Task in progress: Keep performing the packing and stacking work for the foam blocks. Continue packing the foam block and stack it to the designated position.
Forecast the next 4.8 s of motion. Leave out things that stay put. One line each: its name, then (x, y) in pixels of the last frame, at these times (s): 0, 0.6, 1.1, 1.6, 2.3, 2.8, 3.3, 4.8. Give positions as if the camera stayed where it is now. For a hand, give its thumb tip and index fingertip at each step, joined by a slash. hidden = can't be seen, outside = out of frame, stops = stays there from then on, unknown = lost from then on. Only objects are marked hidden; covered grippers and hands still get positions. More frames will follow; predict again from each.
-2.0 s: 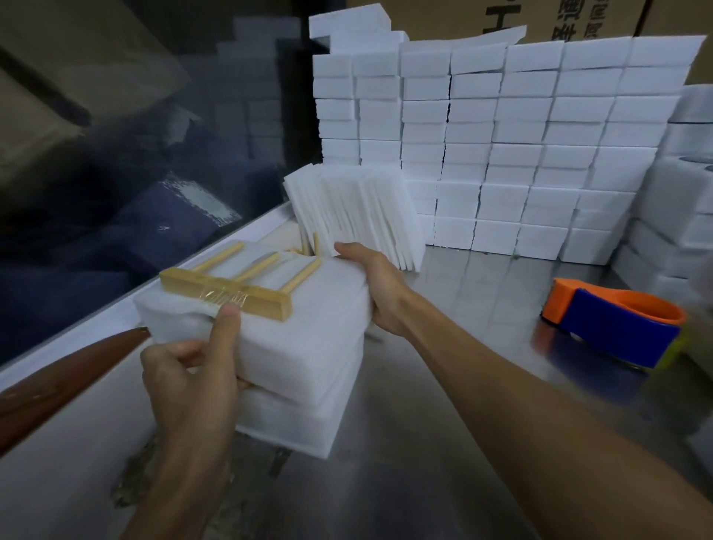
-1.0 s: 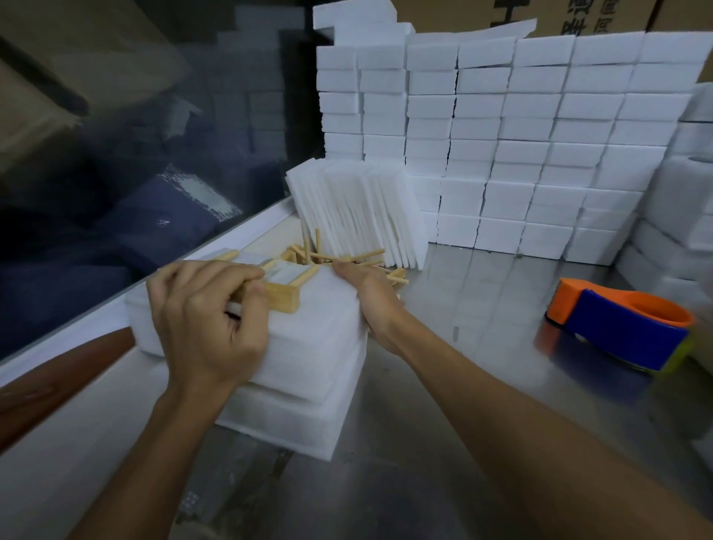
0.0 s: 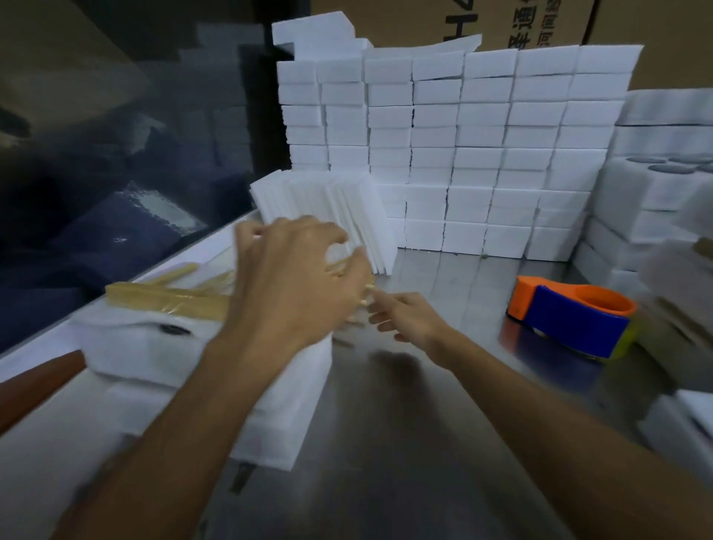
foam block holding six glass cups: hidden (668, 182) (668, 182) (668, 182) (655, 169) (587, 181) (503, 273) (462, 344)
left hand: (361, 242)/(348, 240) (446, 331)/(441, 325) (449, 301)/(433, 301) (442, 289)/(429, 298) (445, 288)/(430, 300) (447, 304)/(433, 310) (424, 290)/(420, 311) (423, 307)/(429, 297)
right hand: (374, 285)/(366, 310) (488, 324)/(482, 325) (527, 215)/(527, 209) (590, 201)/(629, 170) (604, 197)/(630, 167) (569, 231)/(580, 194) (528, 324)/(525, 296) (503, 311)/(497, 309)

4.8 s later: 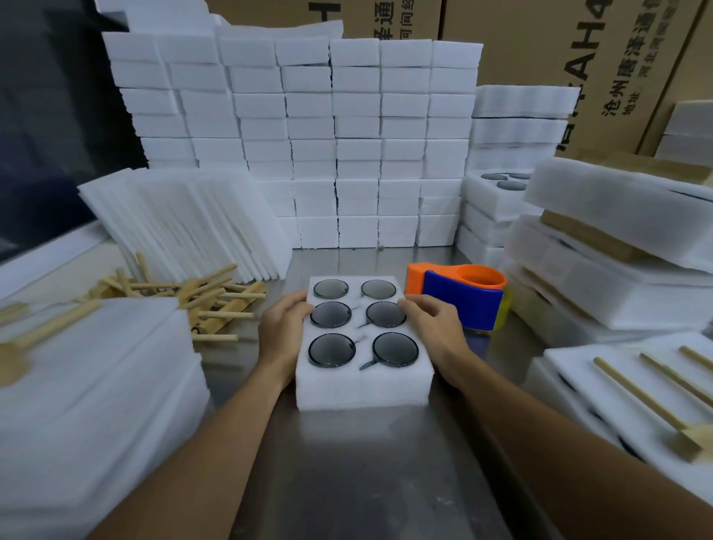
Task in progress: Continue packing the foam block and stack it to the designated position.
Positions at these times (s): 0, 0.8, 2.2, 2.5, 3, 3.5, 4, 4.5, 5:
foam block holding six glass cups: (361, 343) (343, 340) (353, 335) (359, 352) (361, 353) (361, 345) stops
thin white foam sheet: hidden hidden (315, 213) (341, 279) (353, 314) (358, 315) stops
left hand: (317, 310)/(324, 298) (303, 297)/(311, 285) (307, 303)/(318, 290) (281, 278)/(300, 285) (310, 306)/(315, 282) (313, 304)/(316, 282) (310, 310)/(316, 282) (314, 303)/(307, 279) (316, 302)/(311, 275)
right hand: (399, 300)/(394, 299) (271, 242)/(278, 224) (347, 207)/(357, 228) (379, 266)/(381, 266) (391, 300)/(400, 303) (394, 300)/(390, 275) (388, 300)/(388, 280) (390, 306)/(388, 274) (383, 297)/(374, 258)

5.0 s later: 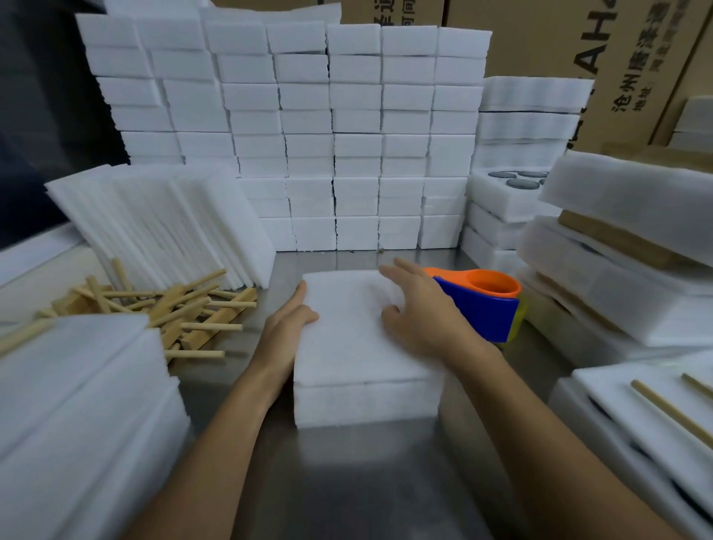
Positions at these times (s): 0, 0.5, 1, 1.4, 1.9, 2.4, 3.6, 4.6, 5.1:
wooden rack with three pegs: (173, 299) (173, 299) (173, 299) (173, 299) (176, 299) (206, 286) (320, 240) (335, 267) (346, 288)
left hand: (312, 312)/(306, 281) (336, 302)/(315, 278) (336, 303)/(315, 277) (257, 308)/(225, 293) (228, 312)/(204, 300) (215, 290)/(216, 294) (344, 251)/(346, 258) (310, 240)/(313, 248) (300, 293)/(300, 305)
right hand: (387, 307)/(376, 263) (340, 309)/(357, 281) (349, 319)/(367, 286) (350, 322)/(369, 285) (349, 314)/(365, 283) (346, 309)/(361, 278) (360, 233)/(351, 243) (368, 257)/(363, 259) (374, 277)/(370, 283)

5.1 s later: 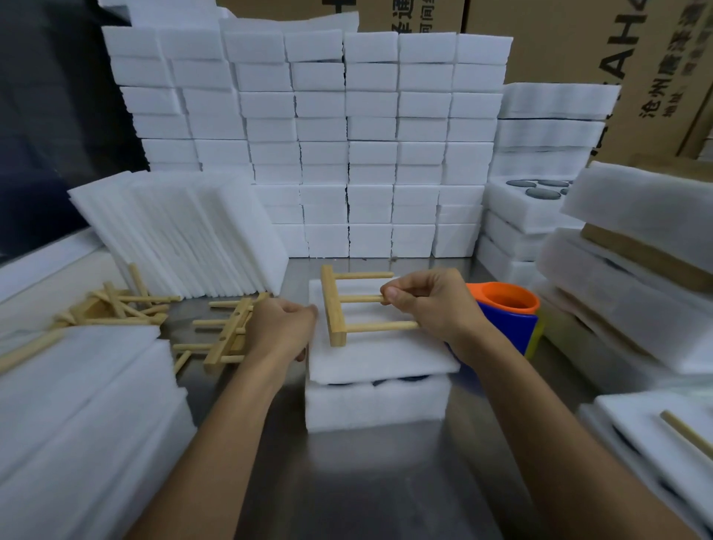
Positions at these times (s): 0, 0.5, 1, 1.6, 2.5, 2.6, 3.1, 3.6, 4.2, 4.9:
wooden rack with three pegs: (356, 301) (355, 314) (356, 316) (356, 315) (351, 315) stops
orange and blue tape dispenser: (501, 316) (501, 316) (501, 316) (501, 316) (475, 315) (470, 299) (422, 262) (407, 250) (372, 234) (391, 236)
left hand: (310, 303)/(310, 316) (309, 306)/(312, 313) (307, 313)/(308, 318) (345, 300)/(345, 283) (372, 324)/(354, 277) (364, 304)/(354, 275) (342, 269)/(341, 247) (335, 222)/(306, 195) (354, 228)/(363, 246) (349, 241)/(375, 254)
right hand: (386, 289)/(381, 296) (383, 302)/(380, 302) (386, 304)/(384, 314) (380, 305)/(377, 315) (473, 315)/(493, 314) (465, 293)/(492, 302) (423, 261)/(433, 257) (410, 230)/(430, 257) (399, 217)/(376, 239) (390, 234)/(387, 223)

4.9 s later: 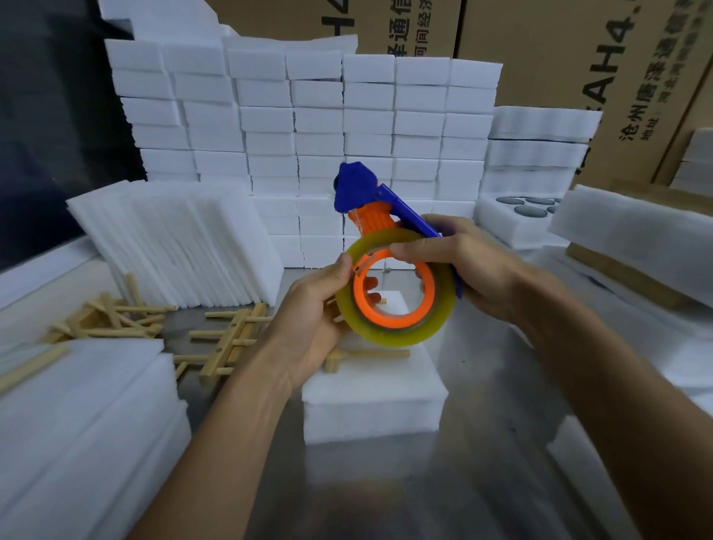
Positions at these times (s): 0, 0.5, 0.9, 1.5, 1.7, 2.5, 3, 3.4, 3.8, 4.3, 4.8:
orange and blue tape dispenser: (396, 262) (419, 256) (429, 265) (427, 269) (426, 267) (435, 273) (462, 281) (419, 295) (414, 301) stops
left hand: (350, 259)/(373, 270) (378, 267)/(385, 256) (338, 273)/(345, 247) (349, 281)/(361, 279) (349, 282)/(355, 275) (302, 256)/(309, 264) (257, 268)/(271, 267) (251, 307)/(255, 303) (250, 318)/(259, 315) (286, 349)/(293, 352) (282, 347)/(302, 347)
right hand: (389, 253)/(385, 240) (397, 183)/(391, 231) (392, 223)/(415, 256) (395, 249)/(420, 259) (397, 248)/(419, 258) (408, 258)/(427, 263) (430, 254)/(452, 262) (372, 285)/(409, 277) (366, 296)/(402, 284) stops

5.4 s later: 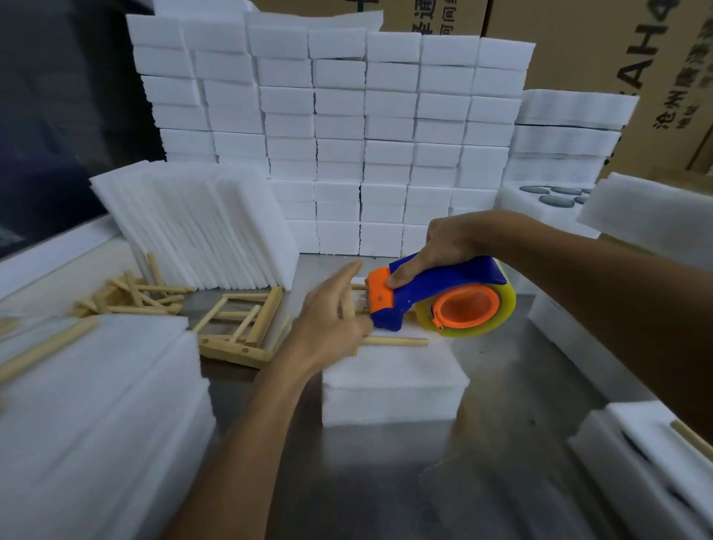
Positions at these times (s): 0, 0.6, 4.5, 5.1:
orange and blue tape dispenser: (441, 295) (510, 268) (505, 306) (475, 298)
left hand: (373, 318)/(362, 259) (366, 324)/(361, 273) (362, 321)/(368, 282) (364, 321)/(370, 281)
right hand: (389, 288)/(421, 273) (459, 257)/(496, 254) (448, 291)/(486, 289) (462, 282)/(497, 274)

